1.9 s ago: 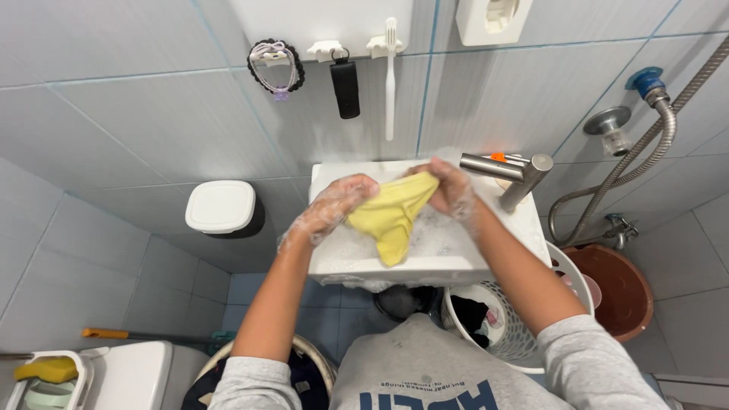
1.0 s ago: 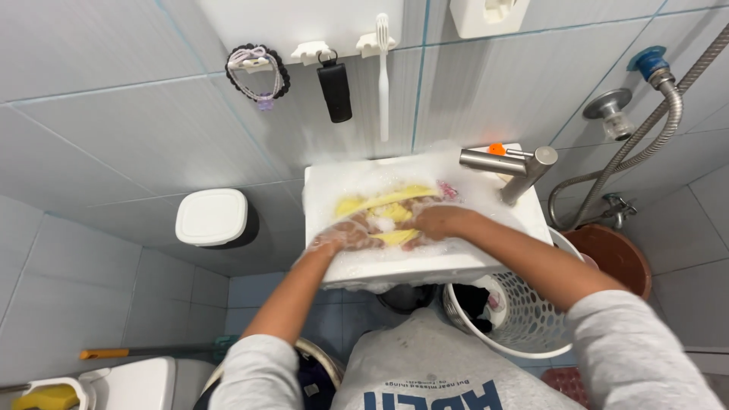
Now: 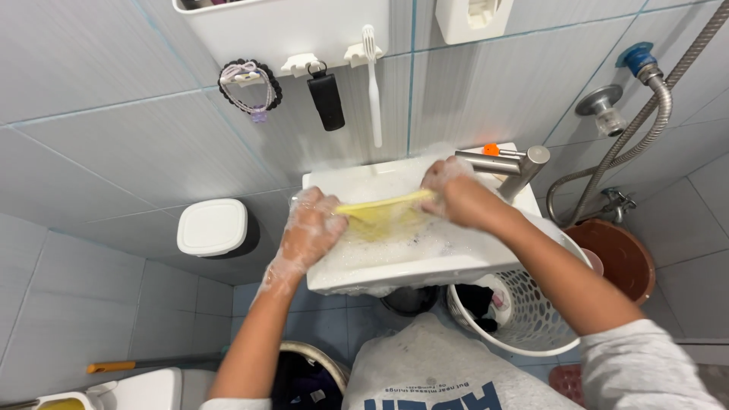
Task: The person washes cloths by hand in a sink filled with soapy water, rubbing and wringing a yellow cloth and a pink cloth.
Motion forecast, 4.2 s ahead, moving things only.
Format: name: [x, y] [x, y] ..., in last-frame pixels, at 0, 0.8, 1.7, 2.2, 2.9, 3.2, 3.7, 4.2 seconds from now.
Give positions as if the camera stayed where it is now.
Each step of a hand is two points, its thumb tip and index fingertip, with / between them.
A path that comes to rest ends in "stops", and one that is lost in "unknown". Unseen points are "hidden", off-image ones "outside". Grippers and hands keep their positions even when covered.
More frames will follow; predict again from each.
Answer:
yellow cloth: [384, 216] [387, 233] [412, 233] [376, 236] [378, 231] [379, 229] [367, 205] [366, 229]
left hand: [340, 222]/[334, 209] [372, 196]/[393, 186] [408, 236]/[404, 225] [315, 207]/[325, 219] [370, 246]/[366, 241] [345, 214]/[336, 214] [322, 200]/[322, 192] [316, 196]/[315, 195]
right hand: [418, 204]/[420, 182] [372, 211]/[368, 198] [398, 202]/[390, 202] [411, 215]/[417, 212] [400, 248]/[396, 240] [414, 212]/[404, 210] [412, 182]/[414, 174] [419, 229]/[408, 223]

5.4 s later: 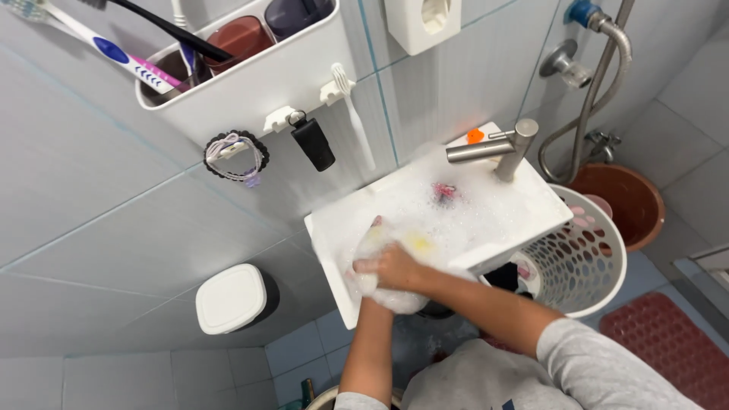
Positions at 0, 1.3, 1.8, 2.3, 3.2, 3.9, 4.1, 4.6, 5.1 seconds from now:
yellow cloth: [399, 248] [375, 231] [365, 247] [391, 250] [362, 231] [404, 218] [407, 221] [405, 242] [405, 254]
left hand: [376, 226]/[388, 215] [344, 218]/[351, 206] [350, 231]/[369, 218] [364, 227]/[379, 216] [360, 226]/[375, 218] [381, 222]/[361, 219] [391, 213]/[388, 201] [394, 241]/[388, 233] [383, 242]/[384, 237]
right hand: [373, 240]/[367, 230] [415, 227]/[409, 212] [349, 272]/[346, 260] [362, 244]/[351, 228] [363, 256]/[353, 242] [419, 190]/[414, 193] [408, 204]/[406, 210] [406, 213]/[413, 222] [401, 241]/[407, 242]

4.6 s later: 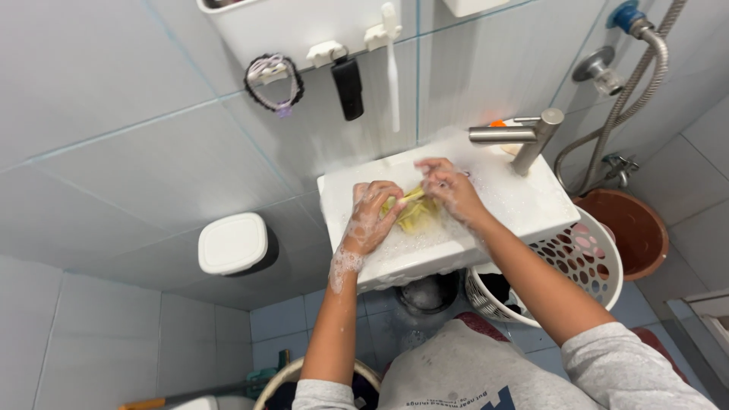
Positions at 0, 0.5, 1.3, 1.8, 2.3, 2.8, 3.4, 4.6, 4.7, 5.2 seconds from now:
yellow cloth: [416, 211] [414, 223] [407, 227] [417, 222] [406, 229] [410, 203] [397, 180] [382, 216] [386, 212] [401, 203]
left hand: [406, 206]/[400, 198] [394, 205]/[396, 204] [386, 213]/[383, 214] [402, 206]/[398, 208] [387, 183]/[404, 180] [395, 180]/[415, 178] [390, 166]/[399, 161] [362, 174]/[362, 173] [378, 193]/[366, 181] [369, 183]/[363, 182]
right hand: [421, 183]/[427, 194] [413, 209]/[417, 213] [406, 209]/[411, 209] [425, 204]/[434, 203] [372, 187]/[382, 183] [382, 164]/[397, 175] [420, 175]/[401, 184] [422, 228]/[427, 221] [432, 209]/[447, 213] [429, 185]/[433, 173]

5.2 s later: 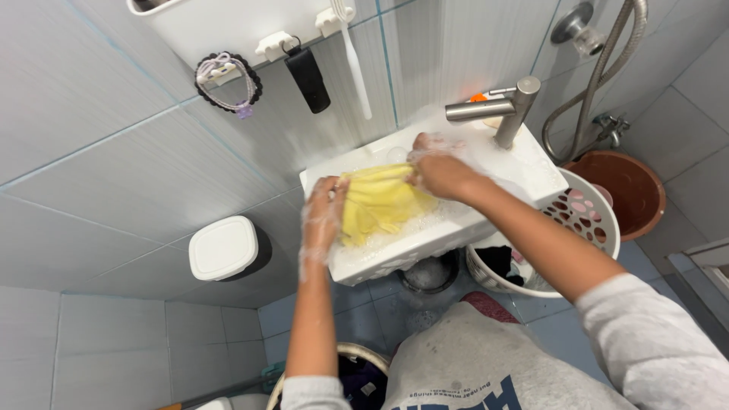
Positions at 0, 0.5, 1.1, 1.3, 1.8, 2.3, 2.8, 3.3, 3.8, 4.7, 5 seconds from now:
yellow cloth: [382, 202] [389, 194] [395, 232] [397, 224] [385, 188] [390, 200] [406, 192] [378, 214] [391, 230] [399, 204] [361, 212]
left hand: [345, 186]/[341, 185] [348, 196]/[351, 191] [364, 188]/[383, 180] [364, 187]/[386, 180] [367, 176]/[381, 169] [372, 181]/[368, 178] [384, 184]/[388, 181] [352, 189]/[373, 187] [364, 184]/[382, 181] [385, 198]/[377, 193] [374, 174]/[390, 168]
right hand: [408, 180]/[412, 166] [408, 172]/[422, 183] [364, 200]/[355, 193] [363, 193]/[355, 184] [384, 161]/[384, 160] [406, 193]/[403, 164] [402, 167]/[395, 156] [358, 238]/[354, 237] [350, 195]/[370, 206] [412, 182]/[414, 173] [359, 208]/[355, 200]

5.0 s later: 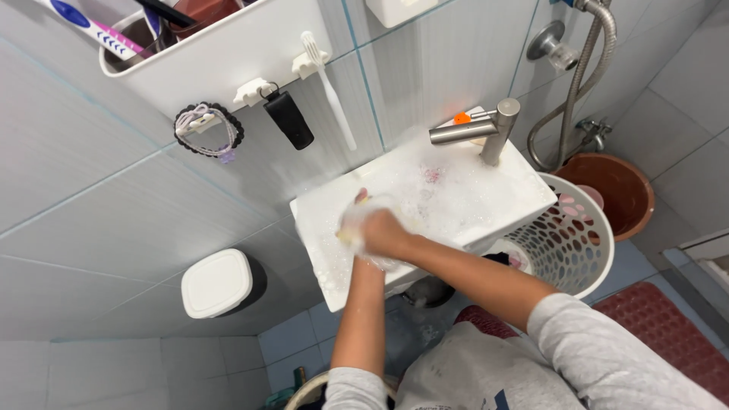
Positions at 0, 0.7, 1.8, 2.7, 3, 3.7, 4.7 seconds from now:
yellow cloth: [355, 231] [387, 223] [386, 222] [369, 222] [365, 215] [394, 223] [379, 219]
left hand: [366, 193]/[381, 186] [373, 197]/[367, 191] [360, 243]/[366, 215] [307, 221]/[317, 219] [337, 202]/[357, 199] [370, 223]/[367, 217] [360, 218]/[351, 220]
right hand: [353, 228]/[349, 220] [367, 187]/[364, 186] [403, 231]/[413, 221] [407, 184]/[411, 174] [371, 174]/[375, 177] [400, 216]/[403, 202] [393, 201]/[396, 195]

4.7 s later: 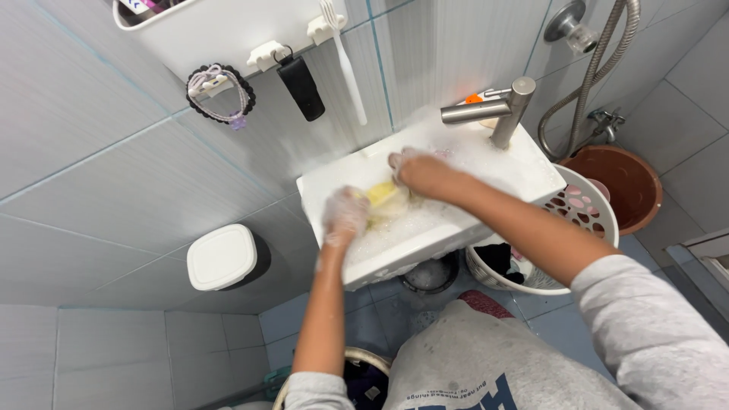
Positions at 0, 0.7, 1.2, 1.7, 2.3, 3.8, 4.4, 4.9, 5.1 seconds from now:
yellow cloth: [384, 199] [379, 183] [391, 221] [389, 207] [367, 198] [389, 178] [387, 222] [396, 180] [401, 173]
left hand: [364, 198]/[355, 200] [329, 184]/[343, 178] [364, 184]/[378, 179] [383, 198]/[378, 200] [361, 169]/[376, 165] [347, 177]/[366, 174] [359, 175]/[373, 169] [372, 175]/[358, 170] [397, 177]/[389, 173]
right hand: [399, 182]/[402, 175] [422, 151]/[410, 153] [373, 195]/[355, 187] [413, 208]/[418, 213] [357, 193]/[357, 182] [412, 140]/[415, 131] [362, 195]/[350, 184] [403, 155]/[402, 149] [396, 163]/[394, 160]

